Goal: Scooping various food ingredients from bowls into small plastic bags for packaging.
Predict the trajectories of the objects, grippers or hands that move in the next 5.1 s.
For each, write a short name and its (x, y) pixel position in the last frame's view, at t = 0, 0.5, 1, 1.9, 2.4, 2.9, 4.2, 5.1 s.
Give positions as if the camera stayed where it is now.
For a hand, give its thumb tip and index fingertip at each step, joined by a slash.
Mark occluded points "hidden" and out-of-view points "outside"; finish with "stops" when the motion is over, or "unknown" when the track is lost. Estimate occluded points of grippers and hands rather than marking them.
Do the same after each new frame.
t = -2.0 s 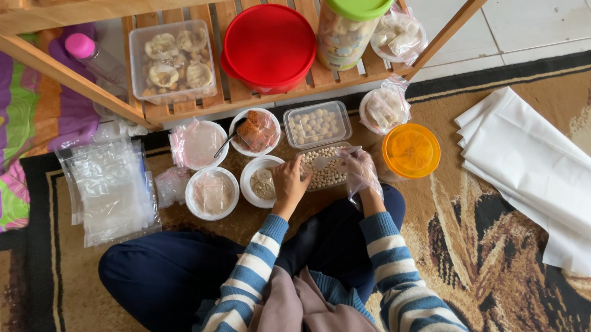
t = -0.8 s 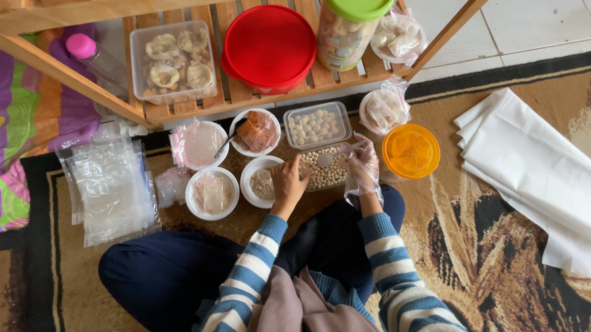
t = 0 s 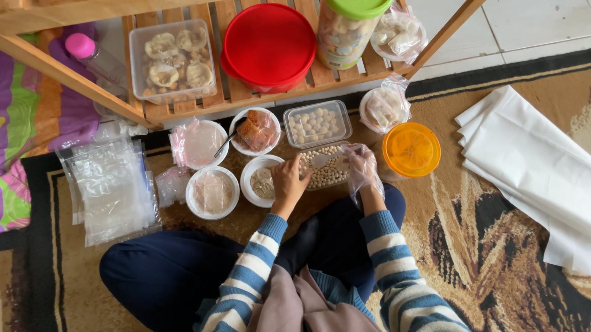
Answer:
right hand: (344, 150)/(345, 148) (340, 148)/(343, 146) (344, 145)/(346, 143) (341, 144)/(337, 149) (350, 138)/(348, 147) (338, 144)/(337, 148) (330, 156)/(330, 152) (335, 150)/(338, 149)

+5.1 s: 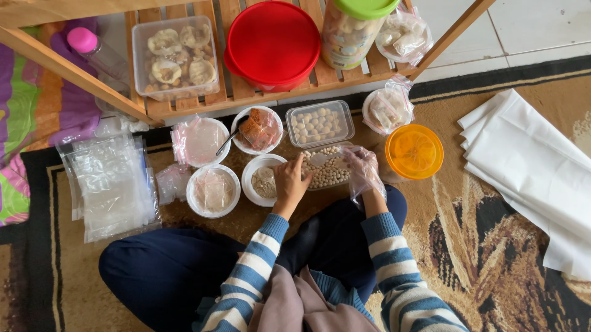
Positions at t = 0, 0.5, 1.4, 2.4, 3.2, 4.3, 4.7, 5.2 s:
translucent plastic spoon: (331, 156) (333, 158) (331, 157) (333, 158) (344, 155) (273, 221) (252, 236) (254, 236)
small plastic bag of white beans: (307, 169) (306, 168) (306, 167) (306, 168) (290, 174) (253, 207) (241, 218) (240, 220)
left hand: (311, 176)/(303, 155) (311, 176)/(303, 155) (311, 176)/(303, 154) (313, 180)/(304, 154) (271, 174)/(275, 144) (242, 199)/(241, 191) (230, 210)/(232, 202) (228, 218)/(229, 206)
right hand: (338, 150)/(340, 149) (344, 151)/(346, 151) (345, 147)/(348, 148) (351, 146)/(351, 144) (363, 145)/(363, 141) (240, 218)/(252, 195) (214, 230)/(223, 213) (222, 230)/(228, 211)

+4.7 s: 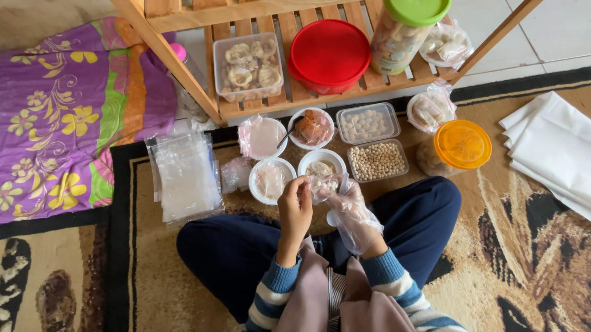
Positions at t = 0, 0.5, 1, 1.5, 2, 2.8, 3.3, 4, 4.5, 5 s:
translucent plastic spoon: (339, 196) (340, 198) (338, 203) (341, 199) (401, 140) (430, 148) (393, 176) (390, 177) (404, 168) (404, 151)
small plastic bag of white beans: (321, 187) (320, 189) (324, 189) (325, 190) (253, 202) (256, 202) (261, 209) (262, 212) (259, 210) (263, 204)
clear rectangular container lid: (368, 123) (368, 123) (368, 123) (368, 123) (368, 123) (393, 127) (377, 157) (379, 156) (381, 155) (376, 157)
left hand: (307, 185)/(307, 178) (305, 191)/(305, 182) (306, 191)/(307, 185) (309, 193)/(311, 188) (244, 210)/(242, 203) (245, 209)/(243, 204) (251, 218)/(249, 211) (251, 221)/(250, 214) (248, 219)/(247, 212) (254, 213)/(252, 207)
right hand: (308, 189)/(312, 178) (312, 192)/(316, 177) (319, 196)/(325, 185) (321, 189)/(323, 191) (395, 128)/(402, 130) (401, 142)/(395, 134) (355, 179)/(357, 181) (360, 173)/(355, 160) (360, 163)/(368, 149) (401, 153)/(401, 156)

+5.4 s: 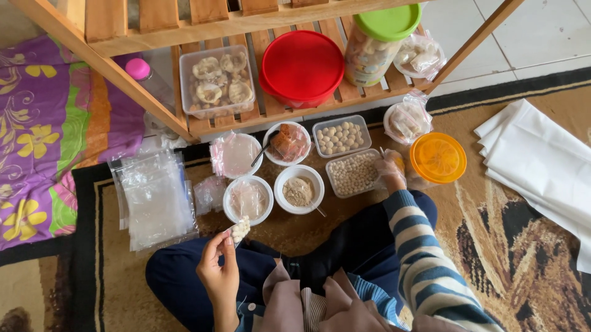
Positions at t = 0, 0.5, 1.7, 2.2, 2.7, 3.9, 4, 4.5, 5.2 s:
translucent plastic spoon: (384, 159) (383, 160) (353, 172) stops
small plastic bag of white beans: (239, 230) (244, 230) (295, 217) (294, 219) (298, 227) (291, 237) (285, 231) (297, 236) (341, 187)
left hand: (228, 241)/(227, 233) (234, 240)/(233, 233) (283, 224)/(284, 218) (282, 230)/(280, 225) (286, 234)/(287, 233) (276, 237)/(277, 240) (272, 236)/(274, 238) (282, 234)/(280, 236) (280, 226)/(276, 213)
right hand: (379, 161)/(382, 163) (379, 160)/(378, 162) (288, 217)/(288, 205) (288, 221)/(293, 216) (293, 235)/(295, 233) (315, 220)/(325, 224) (332, 211)/(334, 216) (290, 235)/(291, 239) (350, 187)/(347, 184)

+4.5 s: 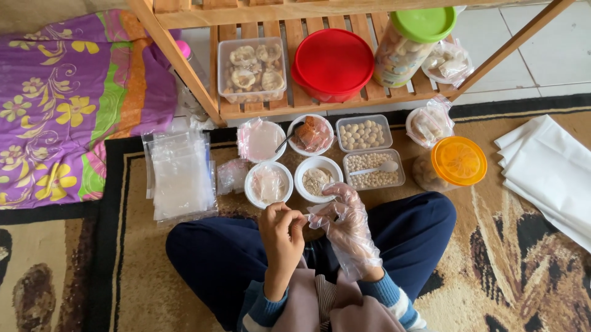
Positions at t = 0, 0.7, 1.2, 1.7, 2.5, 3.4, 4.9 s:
small plastic bag of white beans: (319, 218) (361, 180) (367, 143) (378, 143) (364, 156) hidden hidden
left hand: (303, 216)/(301, 218) (300, 211)/(296, 199) (289, 211)/(288, 201) (298, 201)/(297, 192) (311, 195)/(310, 184) (367, 206)/(352, 193) (258, 191)/(261, 180)
right hand: (315, 214)/(315, 219) (369, 180)/(367, 178) (377, 137)/(379, 140) (372, 146)/(383, 131) (365, 156)/(357, 158) (391, 161)/(392, 160) (268, 189)/(278, 165)

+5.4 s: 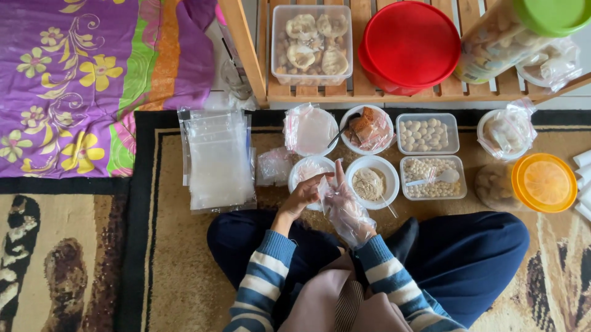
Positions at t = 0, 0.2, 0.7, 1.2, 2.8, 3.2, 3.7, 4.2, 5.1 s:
tiny clear seasoning spoon: (386, 204) (386, 204) (380, 197) (382, 193) (383, 184) (386, 185) (377, 180) (377, 180) (378, 185)
left hand: (319, 198)/(332, 177) (317, 194)/(329, 173) (327, 196)/(321, 175) (331, 203)/(326, 185) (329, 200)/(323, 183) (329, 199)/(321, 182) stops
right hand: (326, 197)/(340, 160) (324, 195)/(338, 158) (370, 203)/(378, 187) (388, 201)/(387, 196) (390, 187)/(389, 196) (396, 188)/(400, 196) (396, 187)/(389, 186) (396, 183)/(393, 180) (390, 202)/(385, 196)

